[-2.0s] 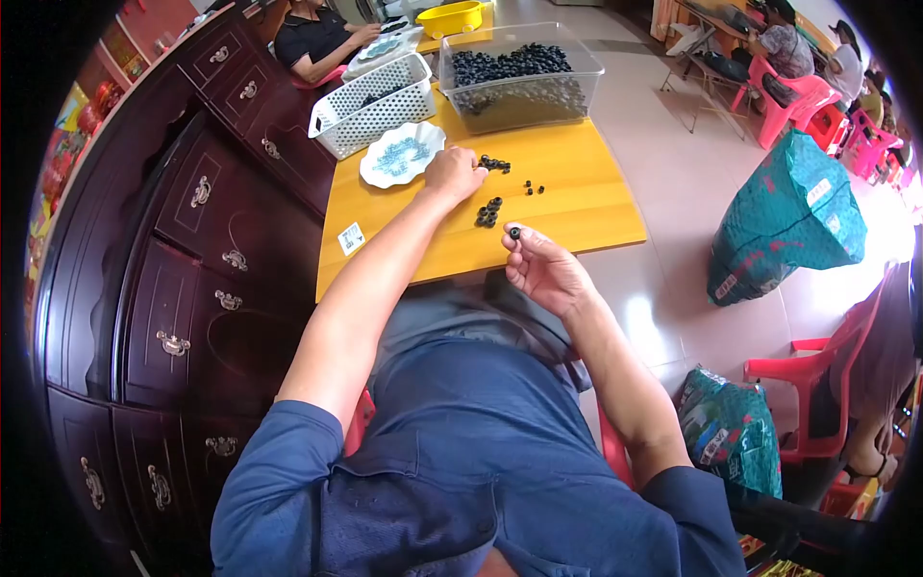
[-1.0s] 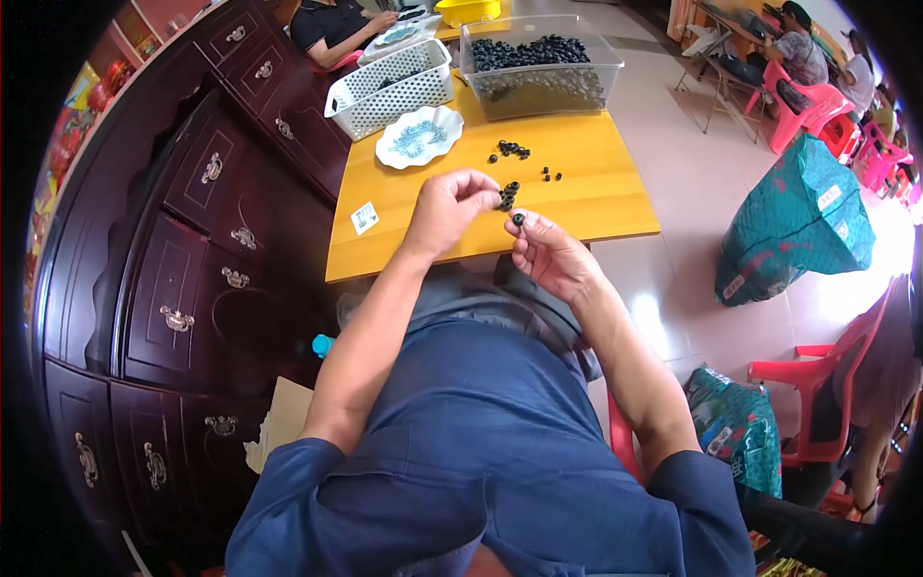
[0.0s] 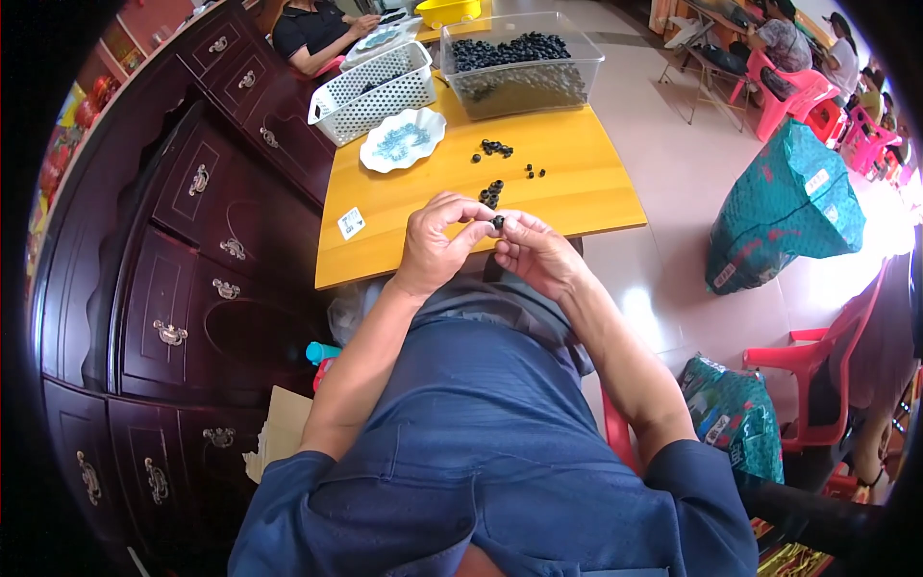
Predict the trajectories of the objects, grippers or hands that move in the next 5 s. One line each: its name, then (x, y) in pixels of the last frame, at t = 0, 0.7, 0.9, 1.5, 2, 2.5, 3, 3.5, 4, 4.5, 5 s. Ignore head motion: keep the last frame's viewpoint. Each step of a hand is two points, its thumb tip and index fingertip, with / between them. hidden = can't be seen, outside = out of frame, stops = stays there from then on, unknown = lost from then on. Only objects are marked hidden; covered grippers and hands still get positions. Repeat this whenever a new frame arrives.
black plastic ring: (498, 222) (497, 221) (495, 224) (496, 221) (497, 219) (498, 220) (499, 222) (493, 233) (491, 236) (499, 234) (520, 234)
left hand: (487, 228)/(489, 220) (486, 225)/(488, 217) (482, 221)/(486, 216) (467, 223)/(465, 222) (488, 227)/(483, 218) (488, 224)/(483, 218) (491, 229)/(486, 218) (494, 250)/(496, 230) (497, 247)/(494, 229) (502, 242)/(501, 230) (519, 235)/(518, 225)
right hand: (509, 220)/(495, 216) (508, 219)/(495, 214) (506, 222)/(490, 215) (488, 225)/(477, 221) (508, 218)/(500, 211) (509, 218)/(504, 216) (507, 220)/(503, 216) (504, 226)/(507, 222) (502, 229)/(509, 228) (510, 228)/(520, 228) (529, 234)/(538, 235)

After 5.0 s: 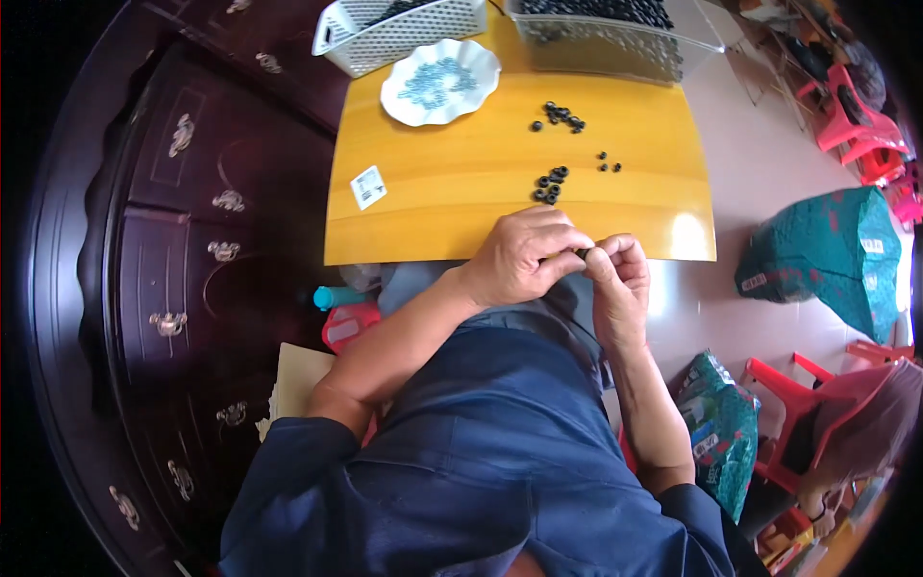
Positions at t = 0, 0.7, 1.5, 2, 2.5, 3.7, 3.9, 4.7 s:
black plastic ring: (583, 254) (554, 195) hidden hidden hidden hidden hidden hidden
left hand: (582, 260)/(585, 250) (547, 204)/(554, 180) (423, 100)/(423, 87) (445, 115)/(436, 115) (424, 102)/(423, 95) (459, 96)/(461, 92) (461, 103)/(460, 103) (437, 80)/(443, 78)
right hand: (592, 253)/(602, 255) (564, 206)/(572, 207) (496, 230)/(502, 228) (465, 237)/(473, 236) unknown

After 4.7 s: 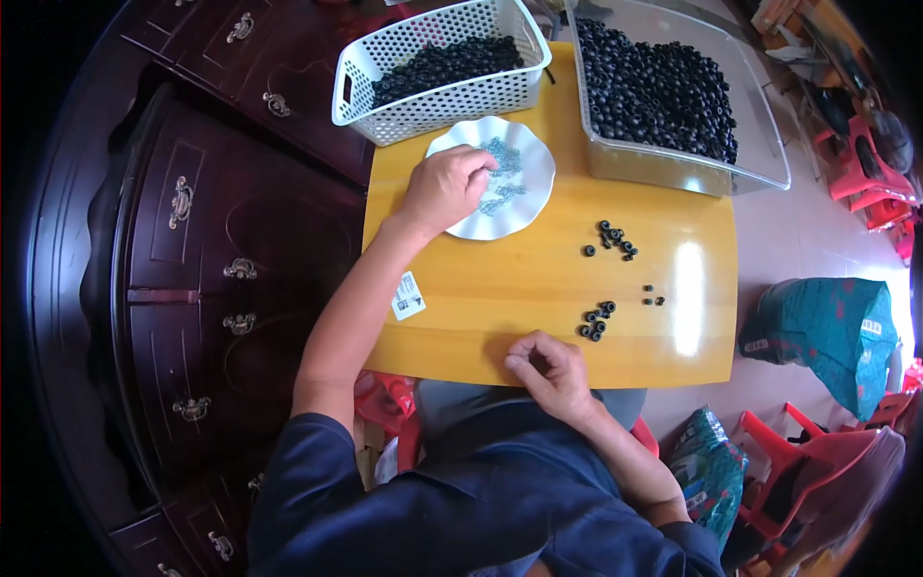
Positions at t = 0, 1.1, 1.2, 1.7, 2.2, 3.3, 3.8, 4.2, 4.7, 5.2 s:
pinch of small metal springs: hidden hidden hidden hidden hidden (572, 227) (619, 285) stops
left hand: (483, 173)/(489, 169) (487, 163)/(497, 151) (483, 168)/(493, 161) (462, 175)/(465, 160) (478, 180)/(477, 165) (564, 225)/(572, 215) (603, 282)/(613, 274) (597, 282)/(600, 274) (586, 283)/(593, 269) (581, 276)/(574, 272)
right hand: (510, 358)/(517, 357) (510, 360)/(516, 358) (511, 359)/(517, 357) (511, 360)/(516, 359) (508, 358)/(514, 355) (597, 336)/(603, 308) (606, 342)/(624, 318) (607, 342)/(622, 315) (615, 342)/(628, 322) (625, 343)/(637, 330)

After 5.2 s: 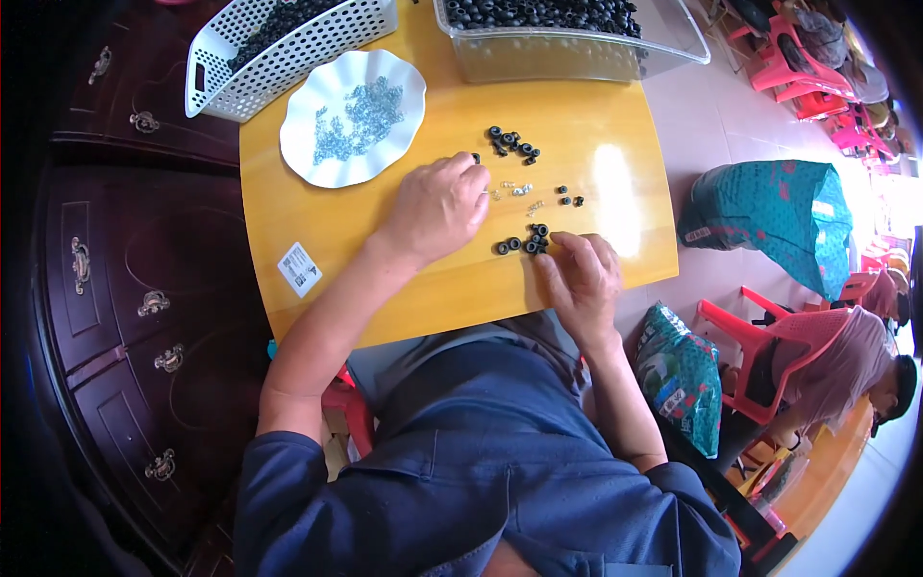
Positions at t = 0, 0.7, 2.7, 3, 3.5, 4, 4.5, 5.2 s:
left hand: (481, 194)/(472, 191) (466, 208)/(464, 198) (483, 214)/(487, 194) (488, 210)/(492, 194) (482, 202)/(480, 197) (486, 258)/(487, 247) (493, 266)/(497, 255) (502, 251)/(484, 253)
right hand: (550, 257)/(560, 239) (546, 247)/(558, 235) (502, 267)/(502, 255) (503, 266)/(502, 255) (502, 266)/(501, 255) (510, 253)/(493, 255) (516, 251)/(496, 264) (513, 251)/(497, 261)

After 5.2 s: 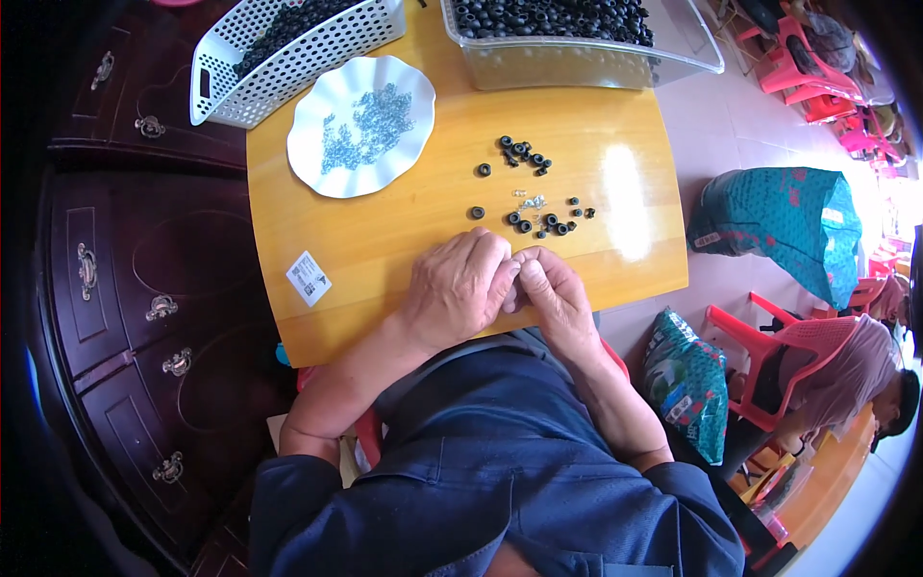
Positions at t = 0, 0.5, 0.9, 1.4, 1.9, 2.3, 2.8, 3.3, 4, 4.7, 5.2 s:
black plastic ring: (476, 212) (476, 212) (476, 212) (476, 212) (476, 212) (476, 212) (476, 212) (476, 212) (481, 235) (501, 260) (505, 262)
left hand: (512, 263)/(494, 266) (512, 270)/(498, 267) (509, 260)/(494, 263) (507, 274)/(512, 259) (503, 263)/(496, 266) (487, 260)/(480, 262) (479, 268)/(474, 270) (458, 260)/(453, 257) (441, 247)/(437, 245) (481, 263)/(479, 258) (487, 268)/(487, 260)
right hand: (524, 263)/(508, 273) (528, 258)/(514, 276) (519, 259)/(510, 271) (522, 260)/(507, 277) (516, 264)/(517, 268) (557, 231)/(562, 226) (567, 209)/(572, 200) (494, 226)/(494, 207) (481, 247)/(487, 232) (507, 267)/(503, 248) (510, 267)/(505, 246)

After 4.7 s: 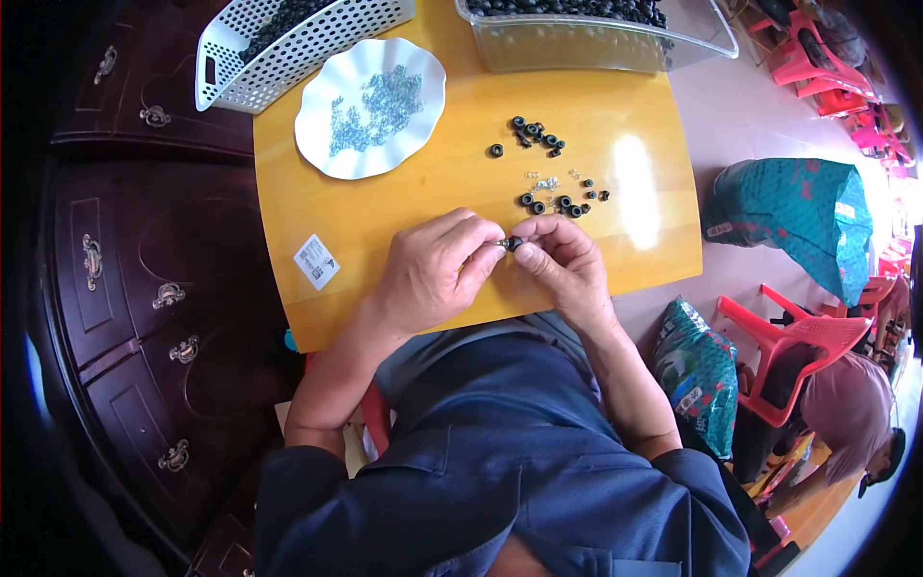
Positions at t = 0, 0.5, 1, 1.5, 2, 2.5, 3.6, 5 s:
black plastic ring: (513, 242) (519, 244) (531, 244) (542, 246) (558, 247) (587, 266) (575, 246) (568, 256)
small black plastic plug: hidden hidden hidden hidden hidden hidden (540, 228) (547, 253)
left hand: (493, 246)/(491, 239) (498, 251)/(499, 242) (510, 251)/(510, 241) (509, 250)/(516, 242) (529, 252)/(539, 238) (510, 150)/(517, 140) (529, 232)/(537, 222) (541, 257)/(544, 245)

